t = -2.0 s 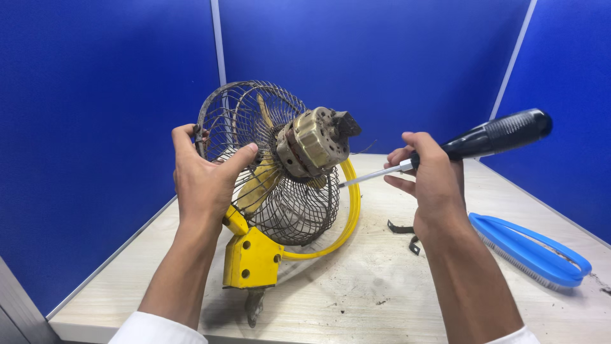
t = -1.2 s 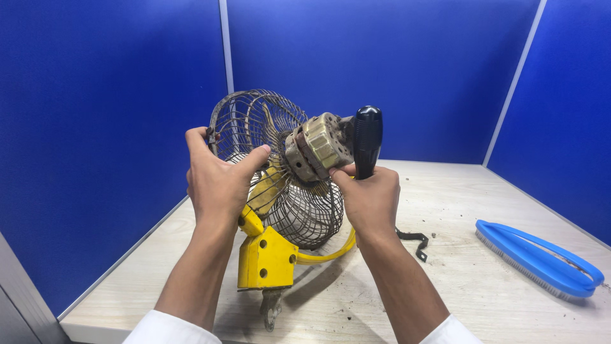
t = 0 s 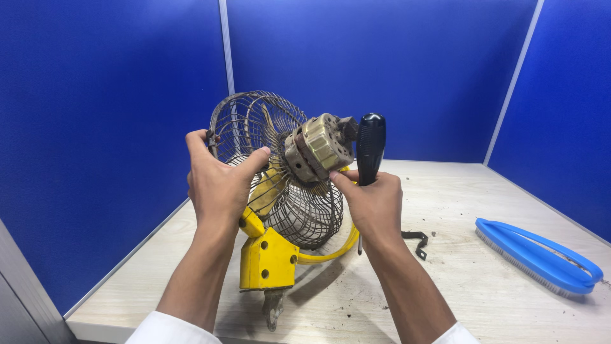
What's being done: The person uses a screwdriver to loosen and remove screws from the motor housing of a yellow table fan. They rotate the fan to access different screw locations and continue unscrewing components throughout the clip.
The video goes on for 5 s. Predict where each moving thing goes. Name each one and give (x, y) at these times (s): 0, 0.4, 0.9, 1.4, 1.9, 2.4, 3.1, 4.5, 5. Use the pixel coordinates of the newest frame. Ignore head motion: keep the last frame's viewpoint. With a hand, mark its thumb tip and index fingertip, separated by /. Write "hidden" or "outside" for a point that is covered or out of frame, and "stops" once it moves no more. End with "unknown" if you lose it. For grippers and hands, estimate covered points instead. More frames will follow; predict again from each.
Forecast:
black-handled screwdriver: (368, 174) (360, 168) (373, 171) (362, 170) (362, 172) (363, 174) (373, 172) (426, 122) (381, 167)
left hand: (267, 153)/(215, 136) (270, 152)/(219, 133) (264, 153)/(208, 137) (267, 154)/(213, 138) (267, 155)/(211, 140) (267, 154)/(214, 139) (266, 155)/(208, 140) (243, 163)/(206, 147) (258, 174)/(206, 167)
right hand: (334, 176)/(340, 176) (336, 175)/(337, 177) (345, 169)/(344, 174) (331, 175)/(335, 179) (334, 177)/(334, 177) (330, 175)/(334, 175) (346, 170)/(343, 173) (498, 101)/(417, 80) (356, 127)/(363, 135)

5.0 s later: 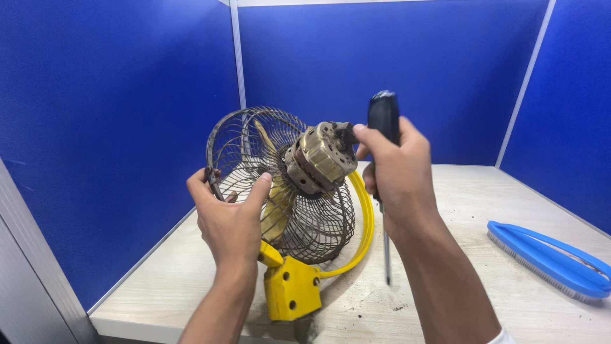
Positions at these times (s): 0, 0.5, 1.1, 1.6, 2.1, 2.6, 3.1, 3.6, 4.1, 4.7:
yellow table fan: (286, 185) (288, 202) (287, 226) (297, 217) (303, 224) (290, 226) (297, 182) (290, 185) stops
black-handled screwdriver: (385, 167) (351, 189) (356, 188) (366, 189) (380, 212) (378, 226) (503, 191) (516, 189) (484, 168) (490, 175)
left hand: (267, 175)/(219, 170) (175, 187)/(190, 210) (185, 221)/(176, 263) (245, 185)/(251, 203) (240, 191)/(248, 201) (230, 188)/(235, 202) (247, 177)/(205, 158) (234, 185)/(199, 166) (230, 187)/(204, 166) (231, 187)/(206, 164)
right hand: (360, 130)/(367, 137) (324, 203)/(340, 210) (332, 195)/(349, 192) (336, 189)/(359, 184) (345, 216)/(369, 219) (340, 239)/(357, 208) (519, 127)/(552, 110) (549, 162)/outside (500, 141)/(579, 85) (527, 148)/(603, 106)

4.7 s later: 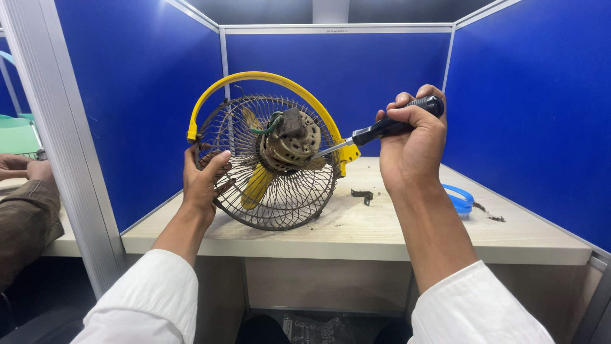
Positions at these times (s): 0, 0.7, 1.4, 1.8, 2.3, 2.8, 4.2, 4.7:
black-handled screwdriver: (378, 131) (384, 140) (358, 114) (369, 118) (366, 114) (361, 121) (359, 121) (361, 126)
right hand: (392, 114)/(422, 91) (408, 124)/(433, 111) (412, 49)/(378, 74) (431, 55)/(400, 82) (383, 68)/(404, 99) (379, 88)/(390, 116) (368, 64)/(384, 106) (383, 92)/(391, 106)

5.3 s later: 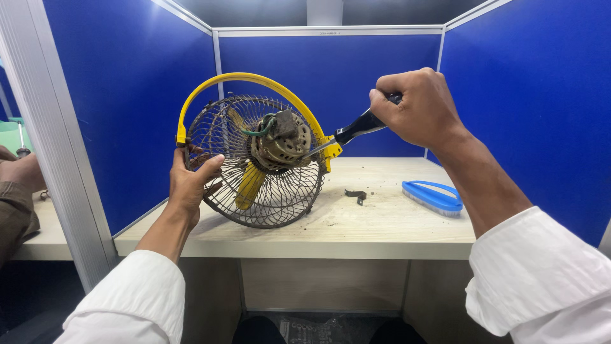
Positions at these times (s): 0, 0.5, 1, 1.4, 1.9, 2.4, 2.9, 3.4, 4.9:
black-handled screwdriver: (355, 128) (352, 123) (355, 121) (344, 120) (361, 126) (354, 124) (354, 117) (350, 121) (358, 124)
right hand: (374, 94)/(382, 108) (392, 43)/(390, 88) (385, 58)/(396, 86) (358, 57)/(377, 85) (375, 87)/(396, 113) (364, 97)/(384, 102) (363, 75)/(390, 101) (363, 107)/(364, 104) (375, 80)/(397, 109)

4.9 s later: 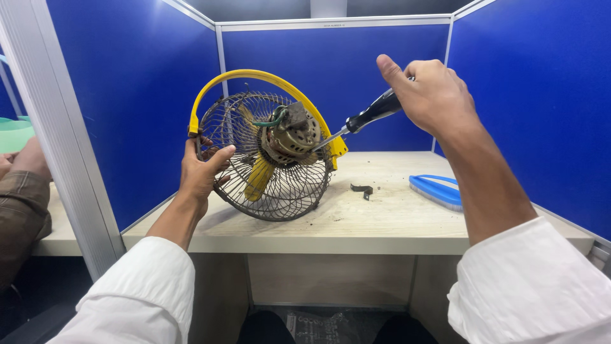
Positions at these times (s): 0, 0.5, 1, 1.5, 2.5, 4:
right hand: (385, 70)/(407, 100) (380, 87)/(401, 86) (393, 72)/(403, 104) (376, 94)/(391, 87) (376, 86)/(385, 80) (392, 104)/(404, 71)

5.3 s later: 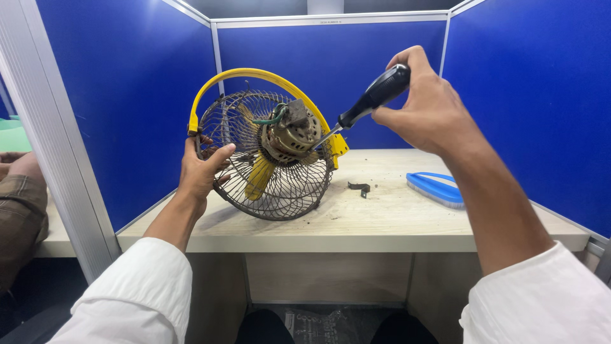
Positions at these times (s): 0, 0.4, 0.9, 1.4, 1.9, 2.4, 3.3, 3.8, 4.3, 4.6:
right hand: (371, 107)/(395, 63) (391, 82)/(405, 78) (374, 111)/(392, 70) (373, 99)/(404, 80) (387, 83)/(401, 76) (387, 87)/(410, 66) (387, 103)/(406, 68) (385, 95)/(405, 85) (379, 84)/(404, 86) (383, 104)/(403, 86)

